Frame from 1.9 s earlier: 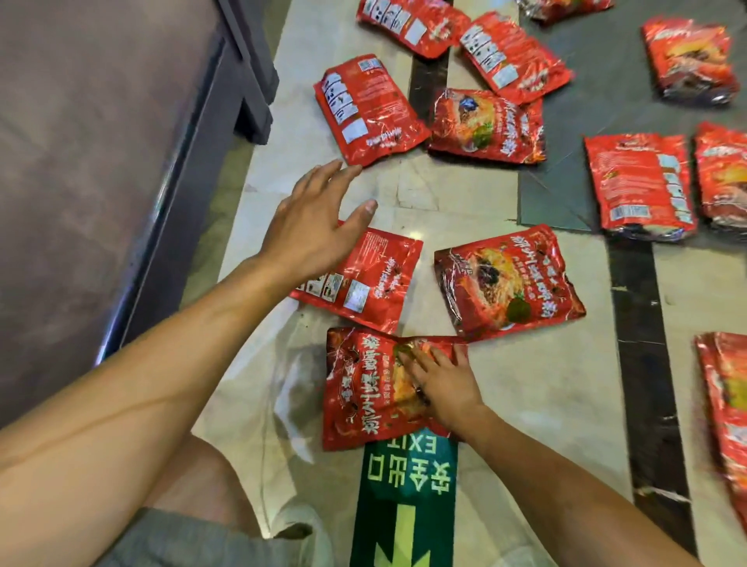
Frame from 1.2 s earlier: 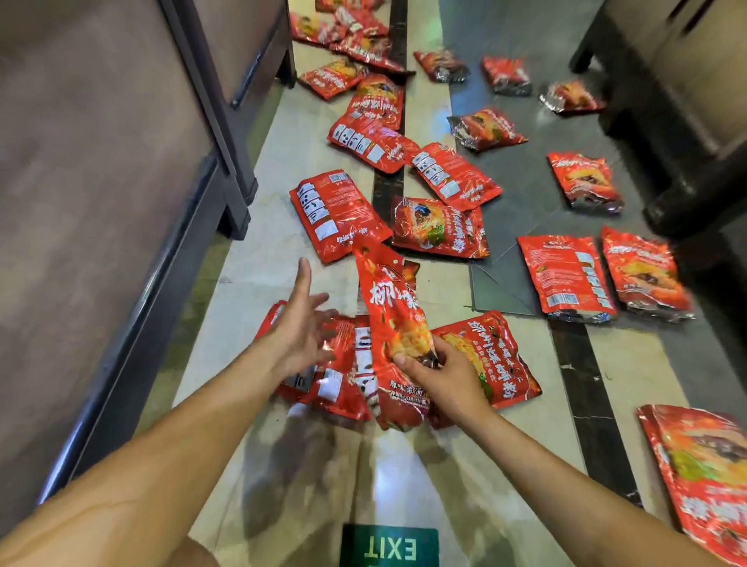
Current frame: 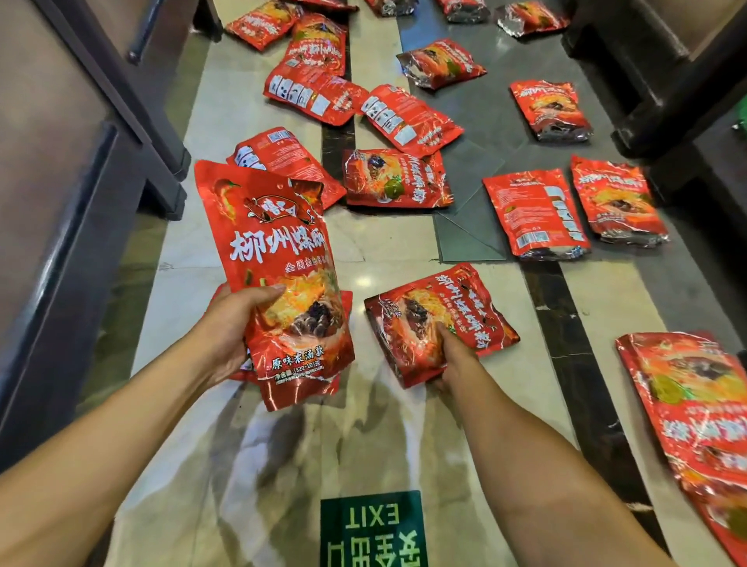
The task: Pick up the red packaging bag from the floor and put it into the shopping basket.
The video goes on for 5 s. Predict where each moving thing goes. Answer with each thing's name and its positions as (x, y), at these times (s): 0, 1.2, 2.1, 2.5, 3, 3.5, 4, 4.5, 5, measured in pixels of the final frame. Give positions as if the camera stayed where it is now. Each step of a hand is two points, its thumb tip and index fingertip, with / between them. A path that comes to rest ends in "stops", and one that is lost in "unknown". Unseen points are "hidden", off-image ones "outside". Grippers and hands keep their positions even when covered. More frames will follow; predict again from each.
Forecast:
red noodle bag: (278, 284) outside hidden hidden hidden hidden outside outside outside
red noodle bag: (440, 321) outside hidden hidden hidden hidden outside outside outside
left hand: (285, 292)/(285, 277) outside unknown
right hand: (427, 323)/(429, 342) outside unknown

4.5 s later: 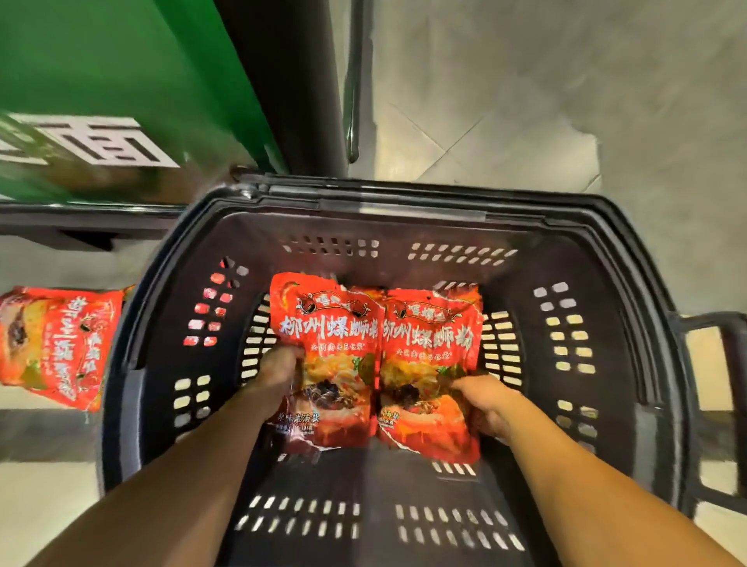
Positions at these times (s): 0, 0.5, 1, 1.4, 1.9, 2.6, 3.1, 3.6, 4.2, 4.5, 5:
red noodle bag: (328, 362) (329, 359) (324, 364) (326, 364) (308, 382) stops
red noodle bag: (58, 347) (58, 347) (58, 347) (58, 347) (58, 347) (58, 347) (58, 347) (58, 347) (58, 347) (58, 347) (16, 352)
red noodle bag: (168, 314) (168, 314) (168, 314) (168, 314) (168, 314) (168, 314) (168, 314) (168, 314) (168, 314) (168, 314) (149, 322)
left hand: (300, 355)/(313, 363) (310, 386)/(298, 351) (357, 373)/(338, 346) (353, 365)/(342, 326) (327, 336)/(325, 300) unknown
right hand: (446, 389)/(445, 390) (408, 383)/(414, 335) (390, 395)/(404, 344) (390, 390)/(402, 340) (399, 345)/(407, 304) unknown

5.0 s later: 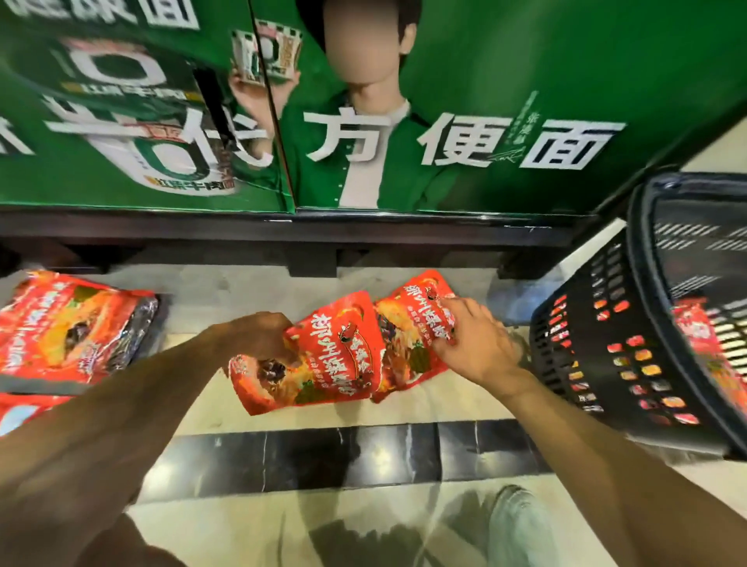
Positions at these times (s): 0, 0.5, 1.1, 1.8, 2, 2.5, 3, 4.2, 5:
red noodle bag: (309, 357) (260, 304) (268, 301) (184, 310) (118, 134) hidden outside (623, 354) (628, 348)
red noodle bag: (411, 331) (412, 332) (412, 326) (468, 315) (565, 272) outside outside (680, 372) (694, 363)
left hand: (305, 360)/(302, 344) (256, 316)/(254, 308) (264, 311)/(268, 305) (174, 335)/(188, 315) (40, 124)/(112, 161) unknown
right hand: (430, 342)/(446, 301) (411, 356)/(433, 360) (401, 319)/(400, 339) (468, 327)/(474, 337) (656, 247)/(605, 273) unknown

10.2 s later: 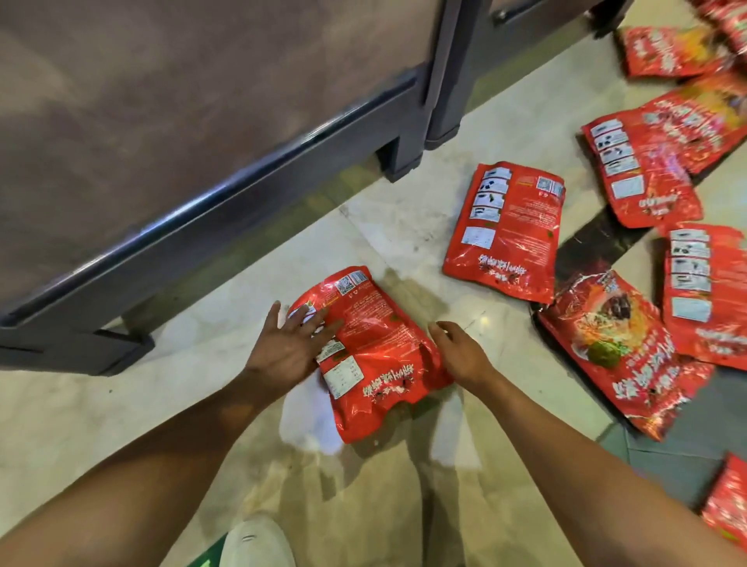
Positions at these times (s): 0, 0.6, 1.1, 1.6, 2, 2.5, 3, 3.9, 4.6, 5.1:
red noodle bag: (369, 351) (379, 234) (353, 290) (336, 297) (338, 293) (347, 294) (360, 244) hidden hidden hidden
red noodle bag: (505, 231) (507, 225) (512, 203) (450, 283) (450, 277) (457, 280) (464, 275) hidden hidden hidden
left hand: (313, 370)/(330, 326) (337, 264)/(327, 249) (336, 298)/(331, 290) (328, 309)/(326, 302) (335, 313)/(329, 294) (336, 313)/(332, 296) (343, 277)/(340, 259) unknown
right hand: (429, 322)/(435, 328) (499, 296)/(488, 288) (532, 238)/(519, 223) (495, 241)/(477, 237) (495, 227)/(519, 187) (455, 294)/(461, 287) (452, 286)/(476, 274) unknown

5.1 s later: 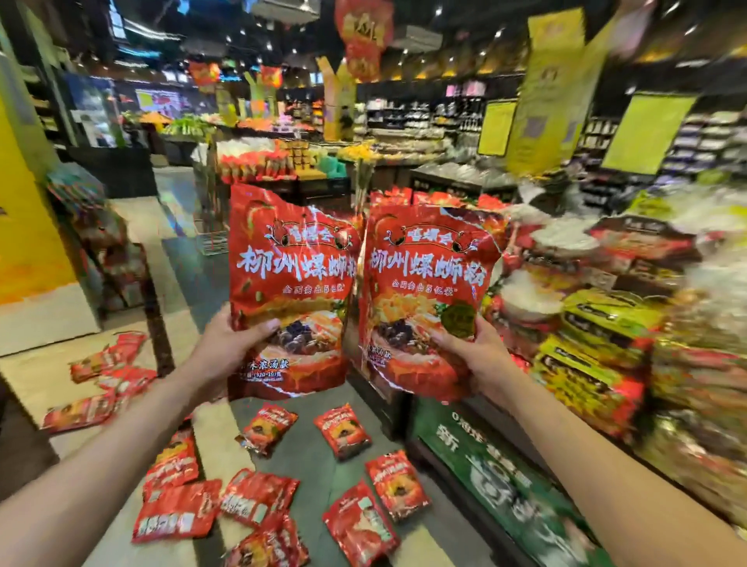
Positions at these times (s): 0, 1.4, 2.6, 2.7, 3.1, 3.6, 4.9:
red noodle bag: (292, 292) outside outside outside outside outside outside
red noodle bag: (430, 298) hidden outside outside outside outside outside
left hand: (290, 319)/(272, 307) outside outside outside outside outside outside

